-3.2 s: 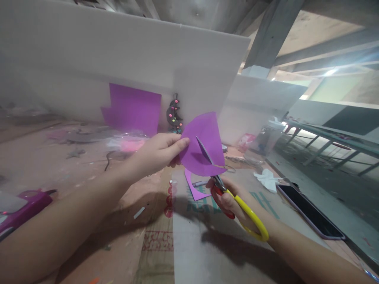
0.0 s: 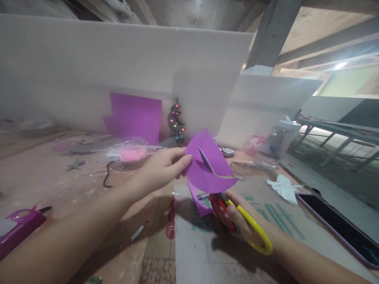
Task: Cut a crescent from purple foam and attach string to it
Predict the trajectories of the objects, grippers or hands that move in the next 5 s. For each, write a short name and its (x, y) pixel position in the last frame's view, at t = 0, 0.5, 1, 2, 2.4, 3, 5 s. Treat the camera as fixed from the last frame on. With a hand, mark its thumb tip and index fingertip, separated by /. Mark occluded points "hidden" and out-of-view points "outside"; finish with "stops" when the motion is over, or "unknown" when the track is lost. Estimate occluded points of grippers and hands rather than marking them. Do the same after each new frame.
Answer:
purple foam crescent: (206, 167) (207, 169) (210, 171) (212, 173) (214, 176) (214, 178) (225, 195)
red and yellow handled scissors: hidden (227, 205) (229, 207) (231, 208) (231, 208) (232, 207) (237, 219)
left hand: (192, 157)/(185, 171) (193, 158)/(184, 172) (195, 159)/(185, 175) (197, 159)/(186, 175) (198, 160)/(186, 178) (197, 160)/(186, 177) (200, 165)/(190, 181)

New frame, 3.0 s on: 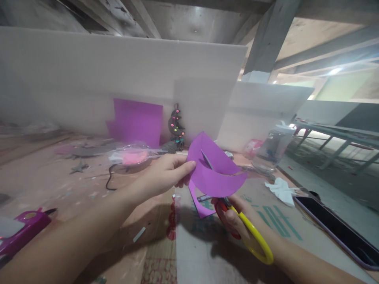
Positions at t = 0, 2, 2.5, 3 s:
purple foam crescent: (213, 180) (223, 196) (224, 194) (225, 193)
red and yellow handled scissors: (230, 208) (235, 220) stops
right hand: (224, 211)/(213, 207) (215, 214)/(224, 223) (215, 214)/(222, 219) (215, 216)/(222, 218)

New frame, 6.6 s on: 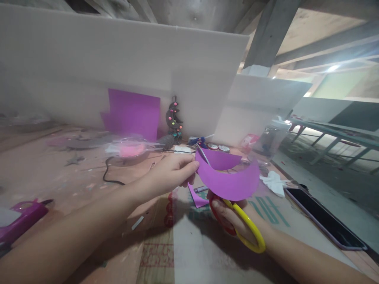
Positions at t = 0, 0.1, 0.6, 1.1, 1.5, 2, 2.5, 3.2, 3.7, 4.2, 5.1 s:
purple foam crescent: (228, 185) (229, 185) (234, 196) (215, 185) (171, 180) (176, 190) (177, 199) (177, 199) (180, 193) (191, 192) (181, 207)
red and yellow handled scissors: (228, 205) (227, 205) (231, 216) (233, 183) (248, 175) (248, 178) (247, 180) (249, 177) stops
half-oval purple foam offcut: hidden hidden hidden hidden (209, 181) (209, 181) (209, 181) (205, 178) (202, 180) (205, 179) (126, 170)
left hand: (198, 164)/(191, 180) (199, 165)/(192, 180) (205, 172)/(195, 189) (193, 169)/(189, 174) (178, 164)/(177, 166) (179, 184)/(185, 187) (165, 170)/(168, 170) (171, 172)/(174, 169) (166, 187)/(169, 182) (179, 168)/(171, 177) (181, 174)/(181, 171)
right hand: (213, 200)/(214, 208) (212, 199)/(210, 203) (212, 202)/(201, 190) (220, 186)/(217, 186) (242, 177)/(240, 171) unknown

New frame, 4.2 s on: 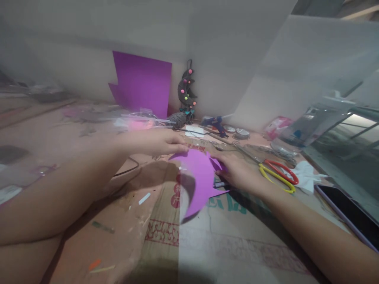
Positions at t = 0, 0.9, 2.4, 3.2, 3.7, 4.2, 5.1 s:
purple foam crescent: (201, 177) (196, 195) stops
half-oval purple foam offcut: (217, 164) (135, 146) stops
L-shaped purple foam scrap: (218, 192) (218, 192) (146, 114) hidden hidden hidden hidden
silver pen: (221, 185) (221, 185) (235, 161) (234, 161) (231, 162) (231, 161) (228, 165)
left hand: (190, 150)/(181, 158) (192, 156)/(192, 153) (178, 134)/(185, 135) unknown
right hand: (218, 171)/(208, 158) (239, 173)/(233, 169) (249, 163)/(246, 162) (245, 165)/(244, 163) (244, 167)/(242, 164) (243, 167)/(241, 166) (242, 167)/(240, 168)

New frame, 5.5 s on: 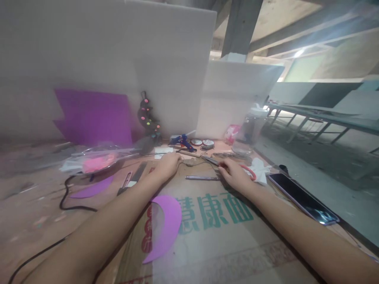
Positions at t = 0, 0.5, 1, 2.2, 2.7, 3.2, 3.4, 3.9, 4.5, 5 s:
silver pen: (203, 178) (203, 178) (203, 178) (209, 192) (206, 192) (203, 191) stops
gray yarn strand: (192, 164) (193, 162) hidden (198, 168) (198, 168) (201, 177) (193, 180) (163, 183) (168, 185) (168, 209)
left hand: (182, 160)/(182, 162) (185, 162)/(190, 160) unknown
right hand: (220, 168)/(217, 167) (217, 172)/(215, 170) (220, 169)/(217, 168) (218, 173)/(215, 176) (214, 179)/(210, 173) (213, 174)/(213, 179) (205, 194)/(202, 200) (218, 173)/(216, 159) (165, 206)/(180, 193) (177, 209)/(174, 210)

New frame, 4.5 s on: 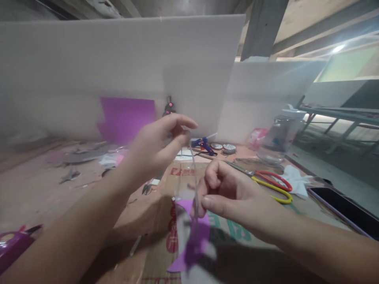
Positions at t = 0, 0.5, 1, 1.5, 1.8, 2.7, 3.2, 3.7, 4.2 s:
gray yarn ball: (166, 147) (166, 147) (173, 143) (188, 121) (176, 132) (166, 146) stops
gray yarn strand: (195, 183) (191, 210) (196, 202) (198, 201) (198, 201) (203, 215) (200, 184) (219, 185) (213, 185)
left hand: (186, 133)/(191, 127) (172, 134)/(172, 128) (176, 146)/(173, 140) (186, 116)/(190, 114) (179, 141)/(176, 128) (196, 186)/(198, 188) (209, 204)/(207, 215) (205, 207)/(211, 205) (202, 204)/(208, 190)
right hand: (201, 201)/(214, 190) (202, 211)/(199, 212) (204, 262)/(188, 254) (203, 257)/(188, 251) (204, 259)/(188, 253) (213, 226)/(210, 237) (225, 189)/(216, 187) (210, 215)/(202, 190) (208, 203)/(202, 202)

